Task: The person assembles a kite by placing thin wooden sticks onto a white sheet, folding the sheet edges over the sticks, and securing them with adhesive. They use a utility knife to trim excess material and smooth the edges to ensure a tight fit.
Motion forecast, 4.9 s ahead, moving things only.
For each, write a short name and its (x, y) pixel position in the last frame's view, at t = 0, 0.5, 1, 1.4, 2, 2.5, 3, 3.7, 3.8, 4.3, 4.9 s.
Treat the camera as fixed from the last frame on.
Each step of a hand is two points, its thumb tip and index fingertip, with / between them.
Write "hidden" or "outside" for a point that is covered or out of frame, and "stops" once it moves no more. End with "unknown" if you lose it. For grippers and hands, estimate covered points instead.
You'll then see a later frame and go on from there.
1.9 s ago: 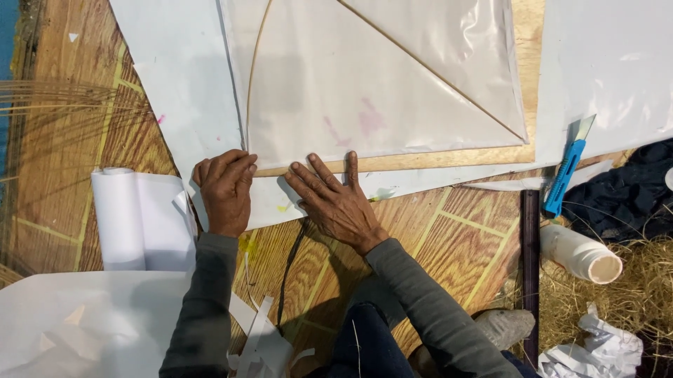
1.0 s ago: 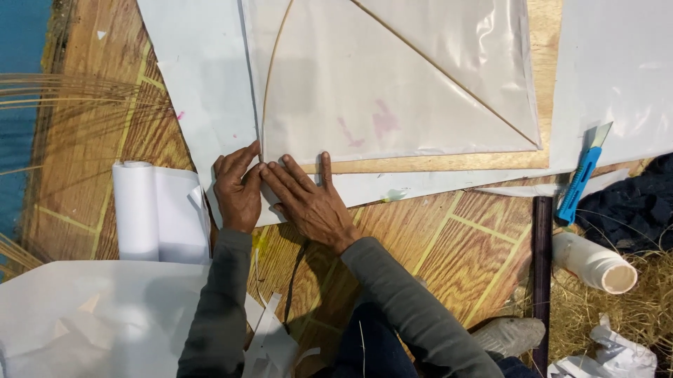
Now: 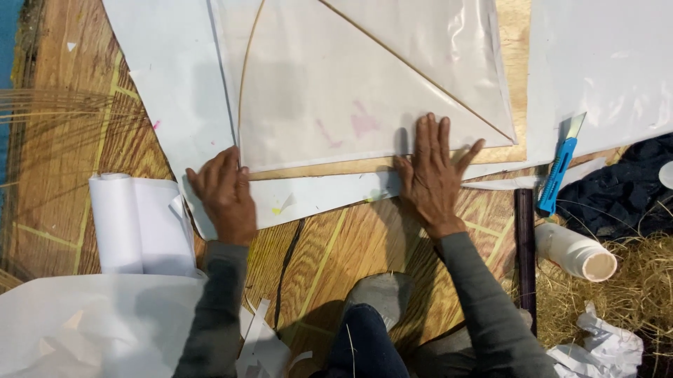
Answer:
translucent white kite with thin wooden sticks: (367, 56) (368, 56) (368, 57) (370, 56) (373, 54) (375, 53) (392, 53) (390, 51) (392, 50) (387, 50) (390, 43)
left hand: (244, 166)/(238, 147) (358, 193)/(334, 150) (360, 192)/(335, 150) (473, 192)/(461, 140) (322, 197)/(293, 149) (265, 182)/(242, 150) (269, 173)/(255, 147) (271, 165)/(244, 133) stops
right hand: (398, 159)/(419, 118) (344, 115)/(362, 73) (496, 83)/(527, 45) (499, 81)/(528, 44) (497, 82)/(524, 44) (519, 83)/(549, 42) (538, 62)/(580, 38) (277, 159)/(298, 117) (291, 156)/(320, 115) (456, 129)/(529, 103) (298, 149)/(329, 107)

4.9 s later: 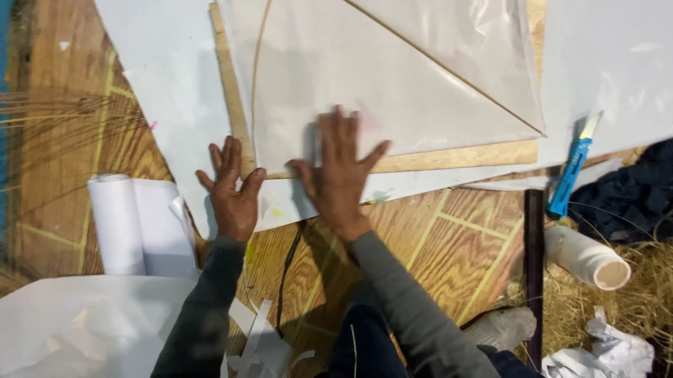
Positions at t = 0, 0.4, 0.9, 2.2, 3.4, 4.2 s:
translucent white kite with thin wooden sticks: (386, 47) (387, 48) (382, 47) (356, 47) (351, 34) (342, 37)
left hand: (264, 170)/(234, 139) (263, 166)/(236, 136) (263, 175)/(243, 143) (412, 188)/(403, 140) (411, 185)/(407, 140) (455, 186)/(449, 136)
right hand: (292, 155)/(323, 114) (288, 158)/(319, 115) (475, 133)/(569, 114) (522, 118)/(590, 100) (533, 116)/(585, 88) (491, 138)/(563, 108)

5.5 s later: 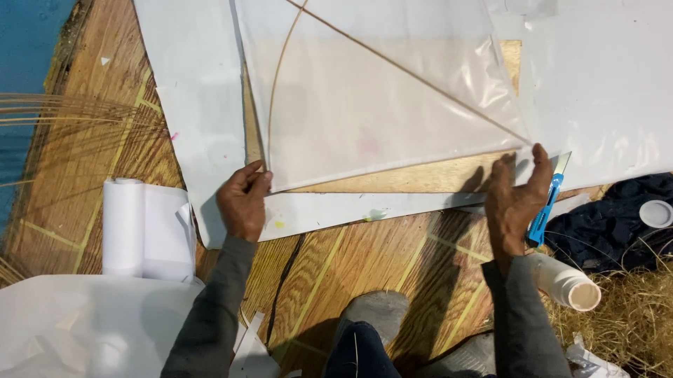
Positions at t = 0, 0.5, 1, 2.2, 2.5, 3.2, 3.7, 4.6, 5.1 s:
translucent white kite with thin wooden sticks: (384, 68) (391, 55) (387, 56) (394, 57) (394, 55) (397, 57) (374, 60) (374, 56) (372, 62)
left hand: (268, 177)/(261, 164) (289, 182)/(279, 151) (296, 183)/(280, 149) (302, 183)/(282, 147) (300, 182)/(282, 148) (302, 189)/(294, 157) (285, 170)/(267, 147) (376, 198)/(361, 164) (388, 192)/(381, 160)
right hand: (505, 160)/(537, 144) (368, 163)/(398, 135) (361, 162)/(395, 134) (398, 153)/(467, 111) (443, 139)/(501, 116) (517, 138)/(559, 114) (479, 170)/(520, 151) (434, 204)/(464, 189) (447, 192)/(460, 169)

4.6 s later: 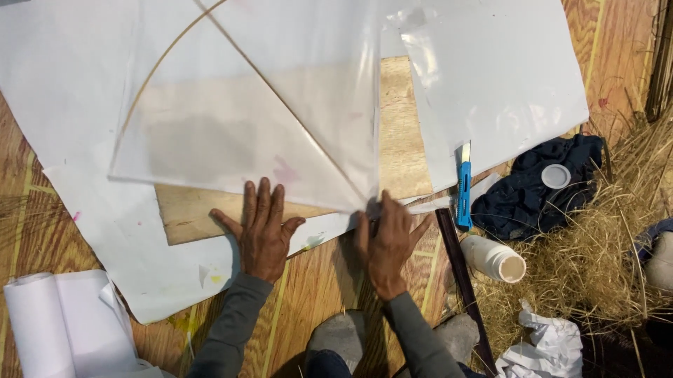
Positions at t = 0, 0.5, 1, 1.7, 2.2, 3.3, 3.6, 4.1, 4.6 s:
left hand: (304, 217)/(282, 187) (314, 209)/(300, 179) (265, 213)/(254, 192) (266, 227)/(242, 200) (245, 235)/(220, 208) (244, 235)/(224, 207) (244, 234)/(228, 209) (188, 243)/(174, 230) (210, 246)/(204, 238)
right hand: (362, 210)/(384, 190) (371, 195)/(376, 172) (335, 195)/(335, 168) (272, 181)/(304, 140) (226, 207)/(254, 159) (235, 195)/(259, 149) (342, 154)/(387, 123) (394, 180)/(423, 150) (425, 179)/(454, 141)

